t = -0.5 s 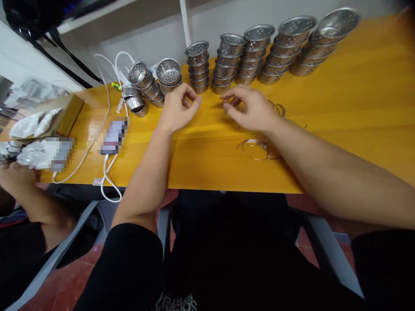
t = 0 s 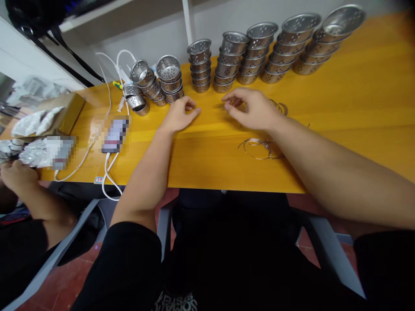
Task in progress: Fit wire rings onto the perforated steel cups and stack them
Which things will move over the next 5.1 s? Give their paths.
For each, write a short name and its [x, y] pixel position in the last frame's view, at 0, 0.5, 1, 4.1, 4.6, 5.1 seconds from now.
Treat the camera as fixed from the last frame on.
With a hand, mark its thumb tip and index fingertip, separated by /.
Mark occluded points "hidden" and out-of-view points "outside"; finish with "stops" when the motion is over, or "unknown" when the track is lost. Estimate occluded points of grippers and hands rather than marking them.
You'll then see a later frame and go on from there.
perforated steel cup: [341, 23] [341, 23] [341, 23] hidden hidden [283, 45]
left hand: [197, 111]/[196, 108] [192, 107]/[191, 104] [190, 106]/[188, 102] [198, 113]/[198, 107] [198, 113]/[198, 108] [201, 112]/[199, 102]

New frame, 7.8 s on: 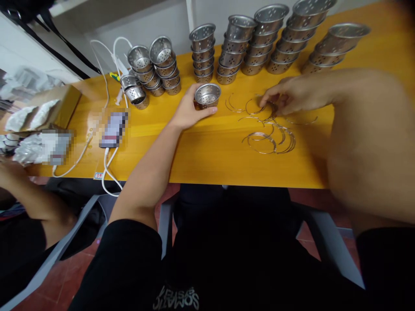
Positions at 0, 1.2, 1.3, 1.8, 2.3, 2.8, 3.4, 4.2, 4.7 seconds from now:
perforated steel cup: [207, 97] [206, 96] [205, 96] [205, 91] [207, 98] [215, 96] [219, 98] [219, 98] [215, 100]
thin wire ring: [266, 107] [246, 77] [237, 78] [243, 80] [233, 76] [226, 85] [225, 88] [225, 88] [221, 94]
left hand: [216, 112]/[207, 87] [216, 113]/[207, 86] [216, 113]/[207, 85] [217, 104]/[206, 74] [219, 110]/[209, 84] [228, 110]/[218, 78] [231, 114]/[220, 85] [232, 113]/[220, 86] [223, 103]/[220, 91]
right hand: [277, 113]/[261, 107] [247, 78]/[248, 79] [244, 80]/[242, 79] [240, 83]/[242, 81] [234, 77]/[235, 78] [222, 89]/[220, 85] [221, 92]/[219, 87] [219, 94]/[226, 93] [226, 101]/[226, 100]

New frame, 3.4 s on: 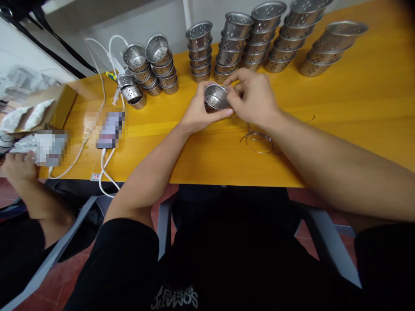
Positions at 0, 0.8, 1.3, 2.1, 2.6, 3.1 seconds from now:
left hand: [229, 114]/[217, 85] [229, 113]/[217, 85] [220, 103]/[218, 91] [222, 109]/[217, 87] stops
right hand: [218, 91]/[216, 86] [216, 93]/[224, 92] [223, 101]/[224, 99] [217, 101]/[221, 92] [217, 102]/[219, 93] [217, 111]/[215, 103]

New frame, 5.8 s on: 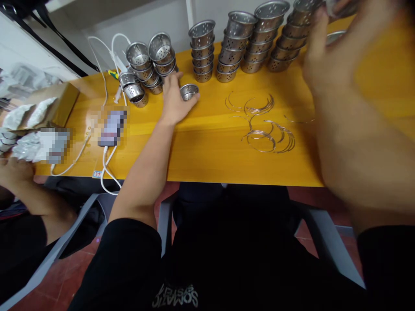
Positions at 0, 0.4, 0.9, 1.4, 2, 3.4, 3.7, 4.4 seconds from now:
perforated steel cup: hidden [215, 90] [198, 85] [200, 86] [201, 88] hidden [200, 88] [216, 93]
thin wire ring: hidden hidden hidden hidden [254, 106] [243, 75] [242, 73] [226, 83]
left hand: [202, 96]/[185, 73] [221, 112]/[219, 70] [211, 98]/[197, 68] [212, 98]/[200, 70] [215, 99]/[201, 72] unknown

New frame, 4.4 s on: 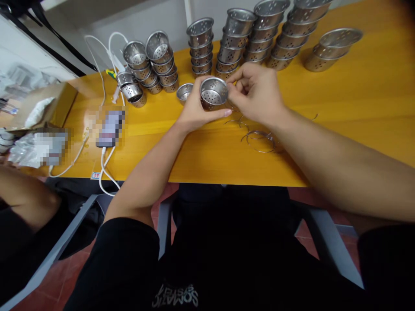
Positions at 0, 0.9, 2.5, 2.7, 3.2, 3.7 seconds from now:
perforated steel cup: [214, 93] [212, 95] [212, 93] [213, 93] [204, 86] [181, 80]
thin wire ring: [224, 83] hidden [215, 84] [216, 84] hidden hidden
left hand: [226, 110]/[214, 72] [221, 110]/[218, 86] [226, 106]/[214, 75] [227, 107]/[215, 77] [216, 97]/[202, 69] [188, 89]/[177, 71]

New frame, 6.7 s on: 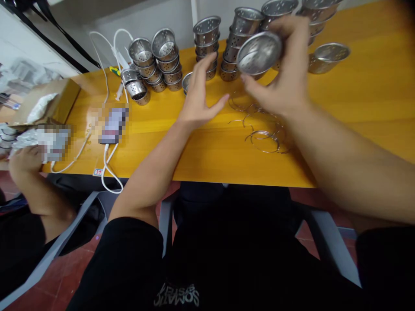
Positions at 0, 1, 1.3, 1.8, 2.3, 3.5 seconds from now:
perforated steel cup: [259, 55] [222, 95] [222, 95] [222, 94] [220, 95] [228, 101]
thin wire ring: hidden hidden [260, 100] [262, 90] [258, 82] [234, 91]
left hand: [222, 96]/[210, 48] [225, 108]/[215, 64] [225, 108]/[215, 63] [226, 111]/[214, 64] [226, 108]/[217, 73] [237, 120]/[229, 86]

